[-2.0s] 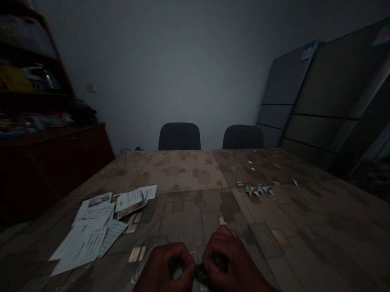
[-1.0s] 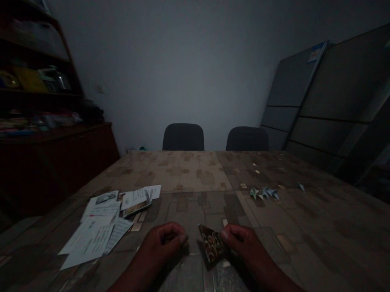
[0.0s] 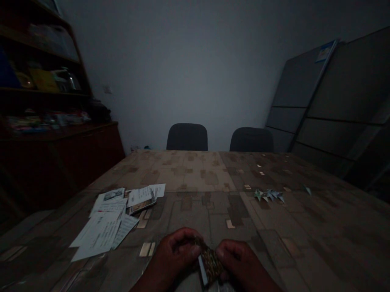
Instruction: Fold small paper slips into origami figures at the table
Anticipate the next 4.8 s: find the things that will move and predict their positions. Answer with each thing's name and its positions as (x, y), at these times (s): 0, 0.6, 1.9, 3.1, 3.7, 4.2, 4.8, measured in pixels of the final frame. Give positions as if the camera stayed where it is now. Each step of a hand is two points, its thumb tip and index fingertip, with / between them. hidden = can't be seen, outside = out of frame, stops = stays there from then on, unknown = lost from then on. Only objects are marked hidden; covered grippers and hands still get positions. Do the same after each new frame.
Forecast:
small square paper slip with a dark patterned side and a white printed side: (208, 265) (208, 257) (202, 277) (199, 263) stops
left hand: (202, 246)/(199, 243) (201, 241)/(199, 243) (185, 278)/(199, 272) (189, 265)/(185, 274) (189, 262)/(185, 271) (180, 262)/(181, 266) (189, 284)/(199, 278)
right hand: (215, 247)/(219, 269) (214, 254)/(211, 271) (211, 284)/(209, 276) (210, 258)/(214, 263) stops

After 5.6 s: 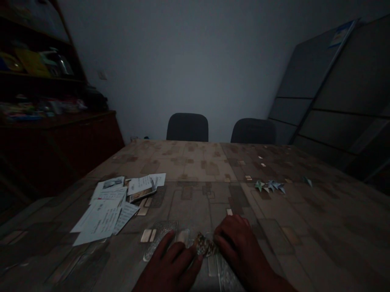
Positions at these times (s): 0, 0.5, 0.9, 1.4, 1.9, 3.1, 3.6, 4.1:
left hand: (196, 263)/(201, 260) (196, 270)/(197, 262) (182, 281)/(191, 265) (182, 280)/(190, 263) (169, 284)/(179, 267) unknown
right hand: (217, 239)/(217, 244) (216, 255)/(212, 259) (214, 253)/(209, 256) (210, 258)/(207, 261) (227, 255)/(219, 255) (205, 259)/(202, 264) (229, 257)/(221, 257) (206, 258)/(207, 241)

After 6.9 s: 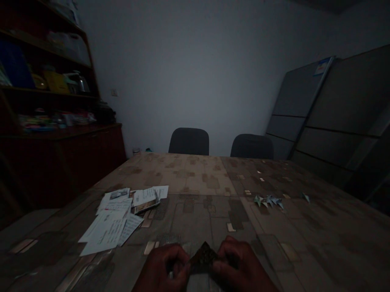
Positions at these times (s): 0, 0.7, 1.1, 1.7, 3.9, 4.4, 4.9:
small square paper slip with a dark patterned side and a white printed side: (204, 258) (205, 254) (203, 272) (200, 273) hidden (197, 269) (202, 260)
left hand: (186, 269)/(186, 278) (192, 251)/(189, 258) (191, 262)/(189, 258) (195, 261)/(194, 252) unknown
right hand: (216, 265)/(221, 275) (217, 260)/(216, 270) (214, 268)/(211, 271) (211, 274)/(207, 268) (223, 247)/(226, 243) (212, 275)/(208, 256) (216, 263)/(218, 255)

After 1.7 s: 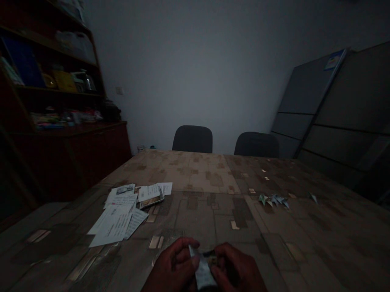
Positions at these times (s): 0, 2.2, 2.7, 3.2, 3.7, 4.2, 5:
small square paper slip with a dark patterned side and a white printed side: (204, 268) hidden (201, 265) (206, 256) (207, 242) (208, 257) (208, 264)
right hand: (215, 270)/(211, 264) (227, 245)/(231, 240) (215, 271)/(212, 253) (220, 260)/(222, 252) (228, 239)/(223, 241) (219, 260)/(215, 255) (227, 262)/(215, 260)

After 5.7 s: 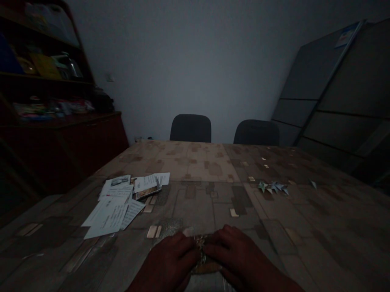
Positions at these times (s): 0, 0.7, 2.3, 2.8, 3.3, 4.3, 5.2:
small square paper slip with a dark patterned side and a white printed side: (203, 255) (204, 244) (202, 245) (201, 244) (201, 244) (204, 243) (203, 241)
left hand: (184, 261)/(201, 260) (188, 248)/(189, 255) (202, 271)/(205, 256) unknown
right hand: (222, 262)/(203, 255) (215, 243)/(220, 250) (216, 241)/(217, 247) (215, 239)/(217, 246) (215, 238)/(216, 245) (213, 255)/(217, 261) (219, 255)/(219, 261)

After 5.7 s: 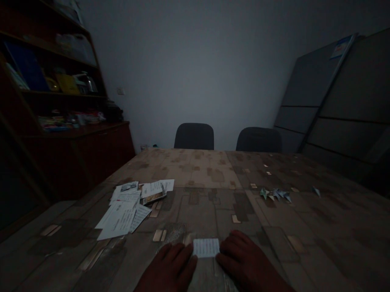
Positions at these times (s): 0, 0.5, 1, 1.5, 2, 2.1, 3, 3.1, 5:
small square paper slip with a dark patterned side and a white printed side: (206, 247) (204, 246) (206, 247) (206, 249) (207, 250) (209, 253) (208, 256) (209, 258) (204, 258)
left hand: (192, 274)/(197, 261) (188, 268)/(197, 259) (189, 277)/(196, 261) (186, 269)/(194, 255) (195, 252)/(205, 241) (197, 251)/(204, 245) (204, 257)/(203, 263) (203, 257)/(204, 261) unknown
right hand: (223, 258)/(219, 265) (204, 264)/(204, 261) (221, 261)/(220, 264) (226, 257)/(221, 259) (215, 257)/(215, 249) (215, 256)/(217, 255) (214, 257)/(212, 261) (213, 257)/(213, 263) (215, 250)/(219, 256)

